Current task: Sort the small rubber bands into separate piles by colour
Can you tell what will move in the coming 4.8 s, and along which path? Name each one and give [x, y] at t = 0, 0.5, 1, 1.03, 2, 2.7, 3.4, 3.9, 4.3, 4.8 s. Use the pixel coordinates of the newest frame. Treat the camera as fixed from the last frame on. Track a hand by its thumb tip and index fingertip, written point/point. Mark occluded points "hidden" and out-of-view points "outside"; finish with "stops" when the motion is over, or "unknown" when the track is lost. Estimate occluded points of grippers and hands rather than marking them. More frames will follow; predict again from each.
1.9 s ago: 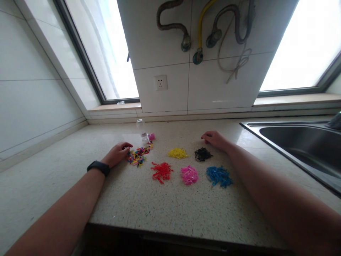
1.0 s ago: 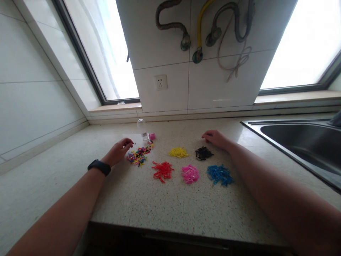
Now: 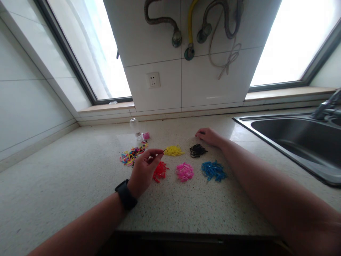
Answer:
left hand: [163, 155]/[162, 153] [163, 155]/[163, 153] [164, 157]/[167, 153] [164, 157]/[168, 152] [193, 162]/[198, 155] [196, 235]/[217, 232] [198, 240]/[217, 232] [199, 247]/[217, 232] stops

